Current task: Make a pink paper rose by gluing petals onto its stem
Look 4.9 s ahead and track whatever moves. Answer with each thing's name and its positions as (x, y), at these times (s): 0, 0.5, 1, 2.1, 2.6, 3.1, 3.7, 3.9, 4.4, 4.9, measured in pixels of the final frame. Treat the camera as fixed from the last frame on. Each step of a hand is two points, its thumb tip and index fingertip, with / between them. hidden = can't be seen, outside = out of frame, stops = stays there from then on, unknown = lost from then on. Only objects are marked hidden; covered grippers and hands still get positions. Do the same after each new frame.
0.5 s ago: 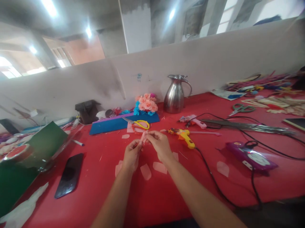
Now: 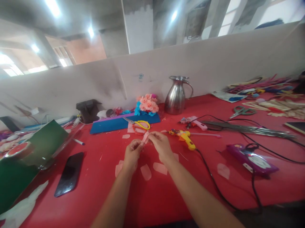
right hand: (148, 134)/(148, 138) (149, 134)/(148, 138) (151, 135)/(148, 135) (145, 140)/(145, 142) stops

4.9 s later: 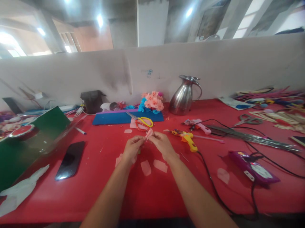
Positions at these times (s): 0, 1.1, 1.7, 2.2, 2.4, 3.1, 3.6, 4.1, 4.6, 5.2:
right hand: (149, 137)/(147, 138) (149, 137)/(147, 137) (146, 137)/(148, 136) (146, 136)/(146, 136) (146, 136)/(147, 136) (144, 138)/(144, 138) (144, 139)/(144, 138) (145, 138)/(145, 138) (146, 136)/(146, 135) (175, 155)/(174, 156)

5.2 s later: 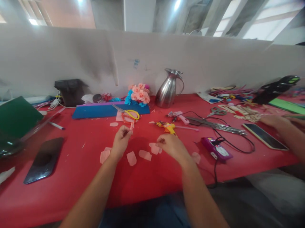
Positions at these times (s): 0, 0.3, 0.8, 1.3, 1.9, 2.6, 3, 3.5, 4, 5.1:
yellow hot glue gun: (170, 129) (170, 129) (170, 129) (170, 129) (172, 125) (158, 135) (153, 136) stops
pink paper petal: (154, 146) (153, 146) (142, 138) (142, 138) (136, 140) stops
left hand: (132, 132)/(131, 133) (133, 132)/(132, 133) (141, 138)/(140, 133) (139, 138)/(139, 138) (134, 138)/(133, 137) (133, 139)/(133, 138) stops
right hand: (159, 144)/(158, 144) (158, 147)/(158, 148) (146, 138)/(145, 140) (149, 135)/(148, 135) (169, 130)/(168, 128) (158, 139)/(158, 136) (154, 142)/(153, 133) stops

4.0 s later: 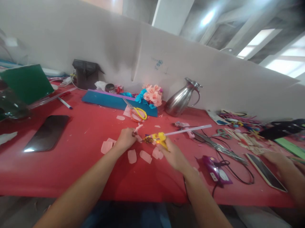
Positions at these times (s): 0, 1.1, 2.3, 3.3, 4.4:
pink paper rose bud on stem: (138, 129) (138, 129) (139, 128) (142, 123) (144, 124)
yellow hot glue gun: (160, 139) (159, 140) (180, 142) stops
pink paper petal: (139, 138) (139, 139) (143, 129) (151, 124) (148, 126)
left hand: (136, 138)/(137, 137) (135, 138)/(137, 137) (138, 133)/(140, 130) (144, 128)/(143, 132) (144, 130)/(142, 130)
right hand: (158, 143)/(158, 138) (157, 145)/(157, 138) (143, 133)/(139, 130) (156, 123)/(154, 124) (153, 125)/(150, 126)

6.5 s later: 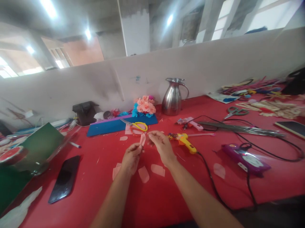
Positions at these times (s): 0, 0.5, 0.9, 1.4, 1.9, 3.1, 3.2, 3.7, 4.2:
right hand: (149, 135)/(148, 136) (148, 138)/(145, 141) (149, 137)/(146, 139) (145, 144)/(143, 146) (144, 144)/(142, 145) (144, 142)/(143, 142) stops

